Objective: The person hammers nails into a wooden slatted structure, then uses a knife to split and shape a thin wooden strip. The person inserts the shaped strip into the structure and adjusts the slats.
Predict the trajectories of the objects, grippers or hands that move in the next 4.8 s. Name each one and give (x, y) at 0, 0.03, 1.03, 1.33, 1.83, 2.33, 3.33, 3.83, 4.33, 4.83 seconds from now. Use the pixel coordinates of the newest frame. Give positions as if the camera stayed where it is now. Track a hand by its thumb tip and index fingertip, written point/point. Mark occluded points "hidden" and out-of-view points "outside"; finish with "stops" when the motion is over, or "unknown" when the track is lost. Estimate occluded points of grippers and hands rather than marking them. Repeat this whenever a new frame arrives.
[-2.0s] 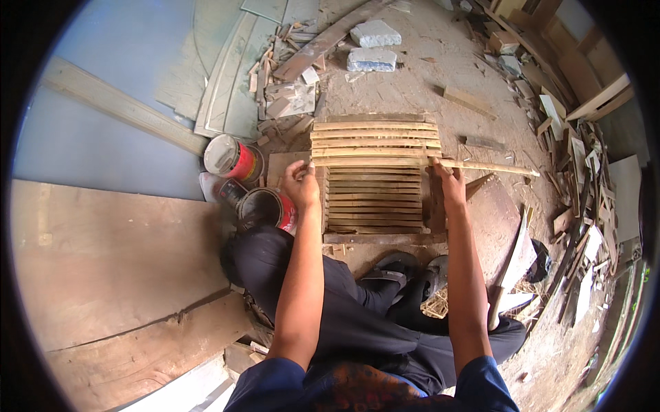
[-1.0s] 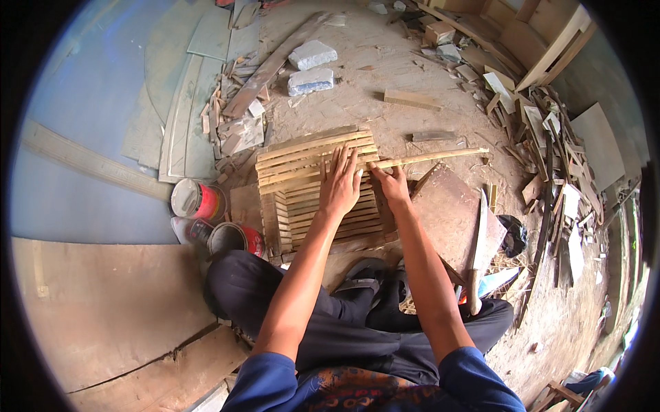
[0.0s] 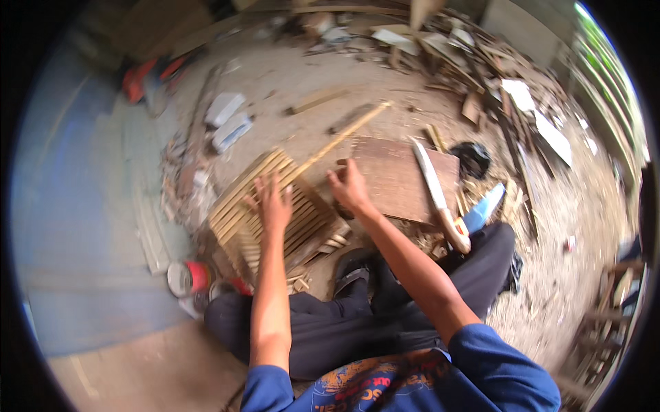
blue hand saw with orange handle: (478, 214) (478, 214) (470, 219) (481, 206) (410, 165) (407, 178) stops
left hand: (287, 187)/(275, 170) (285, 188)/(272, 171) (383, 182)/(379, 167) (344, 165)/(338, 152) (239, 198)/(227, 195) (231, 229)/(219, 229) (227, 241)/(227, 239) stops
right hand: (329, 171)/(339, 161) (330, 170)/(340, 161) (438, 238)/(439, 233) (462, 215)/(466, 211) (391, 228)/(395, 210) (345, 188)/(353, 175) (317, 156)/(320, 160) stops

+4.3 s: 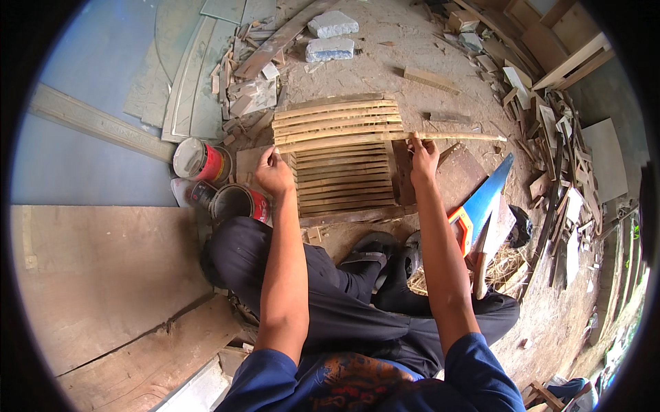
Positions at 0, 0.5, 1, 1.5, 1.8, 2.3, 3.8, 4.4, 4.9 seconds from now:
blue hand saw with orange handle: (476, 208) (476, 208) (476, 208) (476, 208) (476, 208) (476, 208) (476, 208) (469, 198) (472, 193)
left hand: (276, 149)/(274, 147) (274, 149)/(273, 148) (275, 150)/(273, 149) (274, 151)/(270, 150) (276, 150)/(272, 149) (280, 149)/(273, 148) (386, 117)/(376, 99) (391, 137)/(388, 129) (395, 138)/(391, 131)
right hand: (414, 132)/(414, 138) (414, 133)/(414, 139) (414, 133)/(414, 139) (409, 134)/(410, 141) (409, 134)/(410, 141) (402, 131)/(407, 134) (438, 237)/(453, 219) (432, 217)/(448, 202) (415, 130)/(407, 137)

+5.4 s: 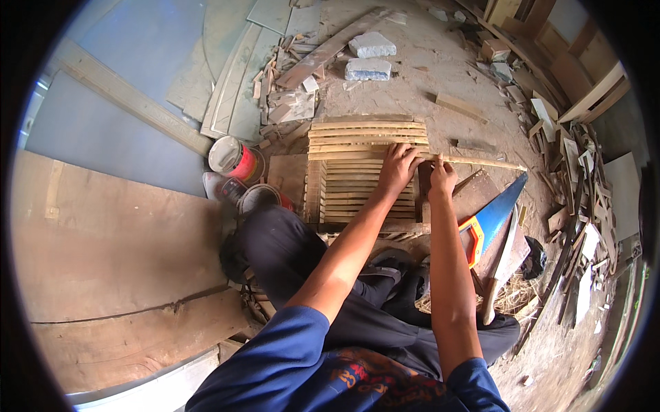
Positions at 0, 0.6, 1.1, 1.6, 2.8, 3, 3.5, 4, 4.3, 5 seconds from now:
left hand: (423, 160)/(418, 150) (424, 160)/(418, 151) (399, 160)/(395, 151) (398, 160)/(394, 151) (397, 161)/(393, 152) (396, 160)/(393, 151) (397, 160)/(394, 154) (403, 161)/(396, 151) (413, 154)/(405, 133) (418, 153)/(409, 132)

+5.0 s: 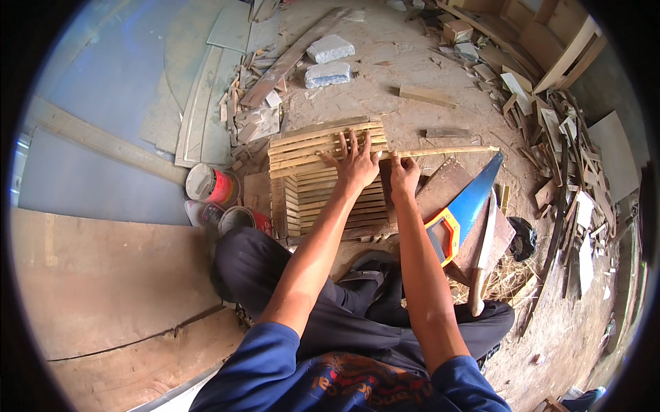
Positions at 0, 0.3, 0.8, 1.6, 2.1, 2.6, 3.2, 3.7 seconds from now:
blue hand saw with orange handle: (463, 209) (463, 209) (462, 208) (460, 247) (421, 223) (403, 218) (405, 221) (406, 227)
right hand: (394, 151)/(395, 163) (393, 152)/(394, 162) (430, 236)/(438, 229) (453, 304)/(453, 303) (420, 287)/(419, 292) (405, 280)/(409, 287) (408, 283)/(411, 288) (410, 291)/(410, 293)

